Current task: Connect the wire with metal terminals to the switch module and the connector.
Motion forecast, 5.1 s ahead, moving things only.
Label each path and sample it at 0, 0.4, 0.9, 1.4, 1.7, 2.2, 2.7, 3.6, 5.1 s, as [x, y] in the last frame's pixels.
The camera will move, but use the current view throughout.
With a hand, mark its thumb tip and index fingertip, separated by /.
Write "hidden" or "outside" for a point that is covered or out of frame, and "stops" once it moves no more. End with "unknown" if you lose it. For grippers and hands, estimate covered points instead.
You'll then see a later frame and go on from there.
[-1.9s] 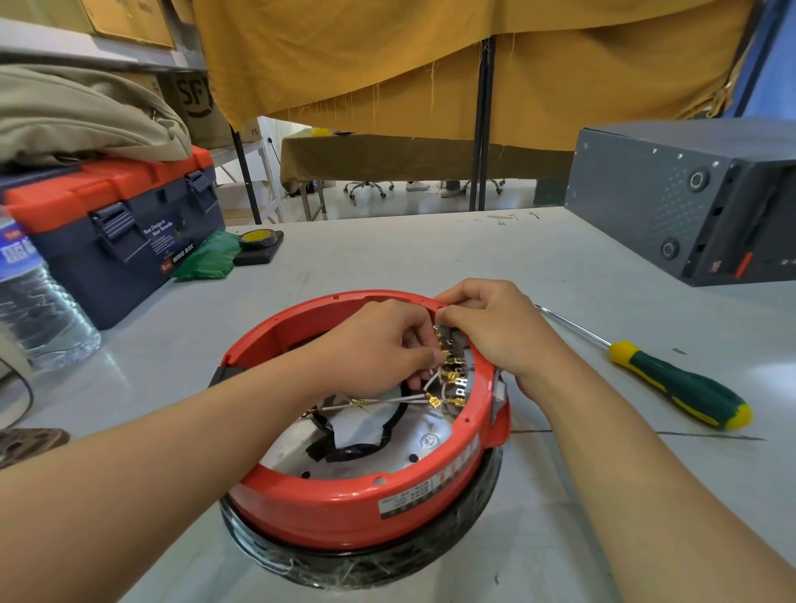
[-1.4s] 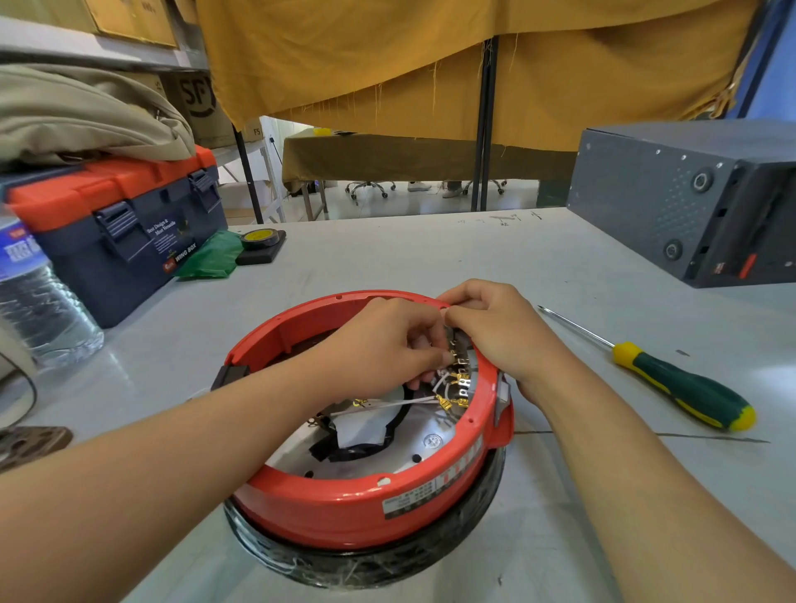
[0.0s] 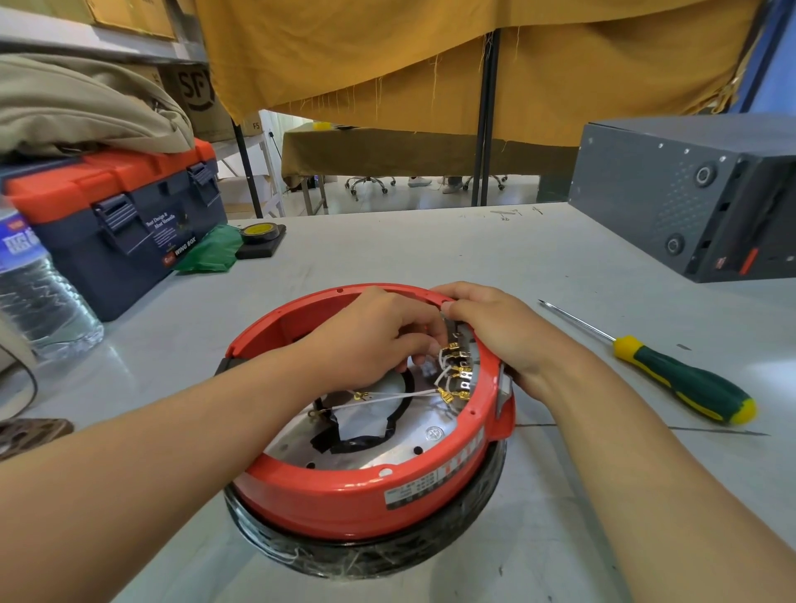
left hand: [436, 339]/[441, 347] [437, 339]/[442, 347] [434, 336]/[442, 344] [434, 336]/[443, 349] [440, 338]/[449, 353] [434, 338]/[448, 342] [449, 369]/[461, 370] [453, 372]/[459, 368] [457, 365]/[444, 367]

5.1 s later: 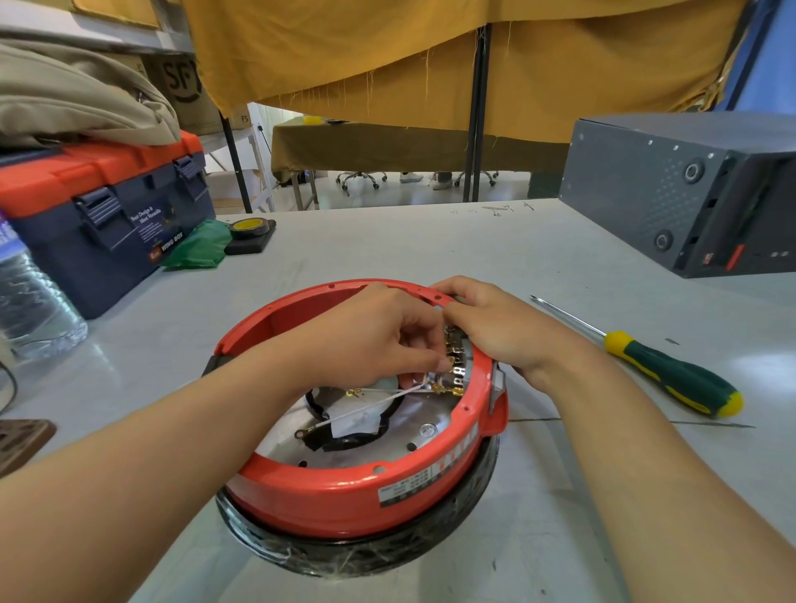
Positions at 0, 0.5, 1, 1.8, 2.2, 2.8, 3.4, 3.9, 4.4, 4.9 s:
white wire with brass terminals: [369, 405] [372, 421] [377, 420] [380, 425] [381, 424] [380, 422] [397, 420] [387, 416] [393, 421] [407, 420]
left hand: [450, 361]/[437, 364] [451, 358]/[436, 365] [452, 357]/[439, 366] [433, 349]/[452, 362] [440, 355]/[457, 357] [431, 351]/[445, 357] [461, 365]/[452, 364] [457, 370]/[449, 370] [452, 362]/[445, 368] [458, 363]/[445, 366]
right hand: [432, 300]/[413, 299] [432, 302]/[413, 301] [431, 301]/[412, 300] [437, 307]/[413, 300] [437, 306]/[413, 298] [431, 313]/[435, 305] [427, 303]/[426, 286] [432, 304]/[419, 288] stops

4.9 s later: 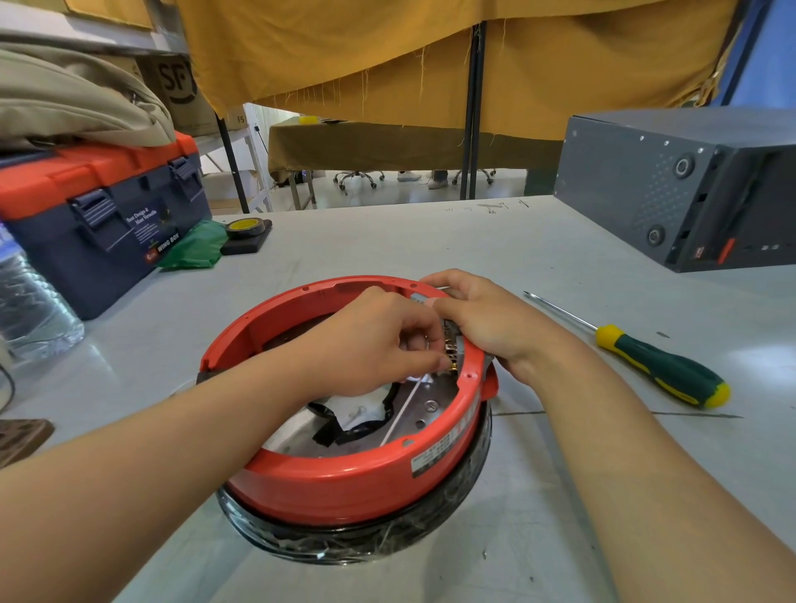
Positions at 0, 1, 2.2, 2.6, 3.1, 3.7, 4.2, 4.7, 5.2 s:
round red electric cooker base: [351, 404] [351, 404] [353, 404] [354, 406] [367, 391] [382, 389] stops
white wire with brass terminals: [399, 414] [399, 414] [406, 409] [384, 407] stops
white wire with brass terminals: hidden hidden hidden hidden [190, 382] [203, 382] [169, 347] [183, 341] [180, 329]
left hand: [449, 358]/[437, 361] [429, 355]/[451, 354] [436, 352]/[443, 355] [402, 323]/[414, 320] [219, 337]/[236, 327] [219, 359]/[216, 370] [198, 327]/[199, 305] [204, 321]/[209, 320] [222, 327]/[227, 320]
right hand: [425, 302]/[411, 287] [424, 301]/[410, 286] [425, 300]/[409, 284] [423, 302]/[407, 283] [426, 297]/[423, 285] [429, 300]/[423, 286] [427, 299]/[422, 286] [434, 301]/[427, 289] [435, 298]/[428, 287]

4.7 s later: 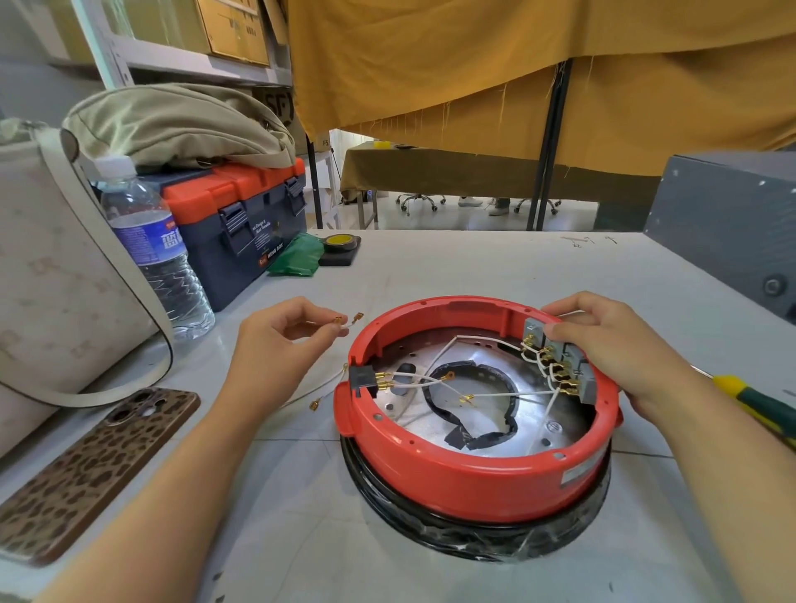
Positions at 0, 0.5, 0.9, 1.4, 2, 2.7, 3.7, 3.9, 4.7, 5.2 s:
round red electric cooker base: [479, 410] [477, 411] [471, 411] [467, 411] [468, 421] [460, 418] [451, 412] stops
white wire with brass terminals: [326, 341] [331, 331] [362, 332] [451, 357] [476, 373] [481, 369] [510, 385] [513, 387] [515, 384] [524, 385]
left hand: [335, 325]/[340, 325] [352, 332]/[359, 327] [371, 299]/[379, 291] [469, 321]/[482, 320] [490, 340]/[503, 340] [512, 341]/[524, 341] [522, 349]/[528, 347] [523, 348]/[529, 349] [522, 343]/[533, 350] [548, 357]/[544, 357]
right hand: [542, 331]/[536, 318] [543, 328]/[537, 316] [543, 326]/[527, 311] [537, 325]/[518, 300] [542, 329]/[532, 314] [534, 330]/[517, 310] [540, 328]/[515, 308] [539, 327]/[514, 308] [538, 327]/[519, 322] [540, 324]/[519, 322]

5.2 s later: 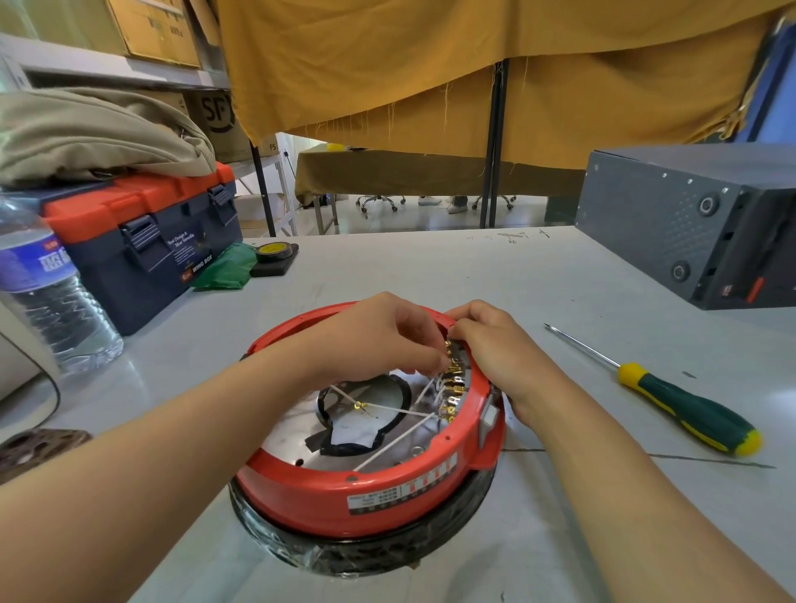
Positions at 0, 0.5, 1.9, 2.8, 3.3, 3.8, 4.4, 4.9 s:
round red electric cooker base: [366, 423] [363, 422] [361, 421] [364, 420] [379, 403] [394, 397] [400, 397] [403, 397]
white wire with brass terminals: hidden hidden hidden hidden [207, 422] [218, 384] [228, 380] [217, 362]
left hand: [452, 361]/[449, 362] [451, 366]/[446, 364] [453, 363]/[447, 363] [449, 344]/[448, 358] [320, 307]/[329, 307] [266, 385]/[260, 382] [231, 371]/[238, 377] [225, 359]/[228, 363]
right hand: [454, 326]/[433, 325] [452, 328]/[433, 323] [453, 329]/[434, 325] [454, 332]/[429, 323] [459, 331]/[446, 319] [462, 324]/[447, 313] stops

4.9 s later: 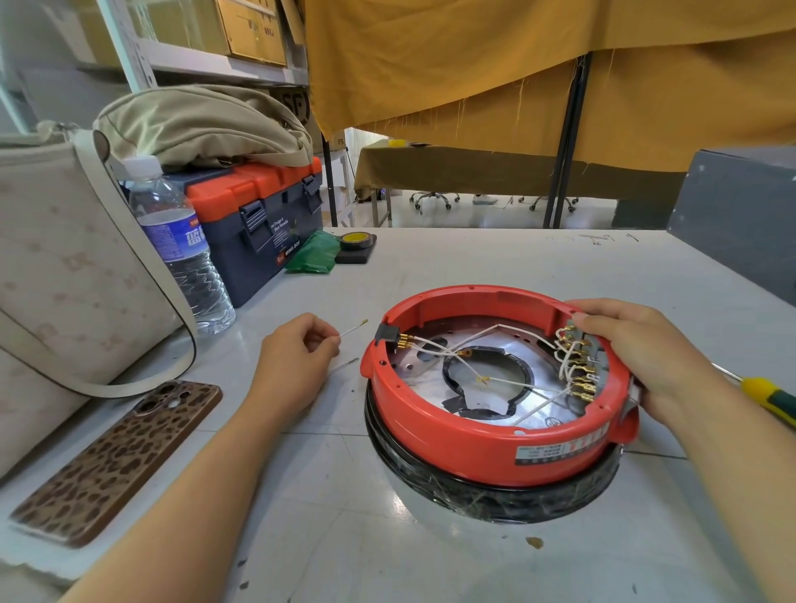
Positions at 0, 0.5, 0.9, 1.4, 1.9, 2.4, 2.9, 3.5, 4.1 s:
round red electric cooker base: [499, 388] [497, 388] [495, 387] [491, 388] [486, 388] [481, 390] stops
white wire with brass terminals: [338, 336] [329, 333] [350, 325] [395, 316] [487, 310] [542, 321] [536, 328] [546, 336] [536, 337]
left hand: [333, 335]/[338, 338] [356, 319]/[350, 313] [371, 317]/[388, 308] [421, 311]/[429, 312] [510, 318]/[522, 319] [563, 332]/[579, 336] [570, 340]/[580, 335] [579, 350]/[588, 344] [575, 357]/[574, 356]

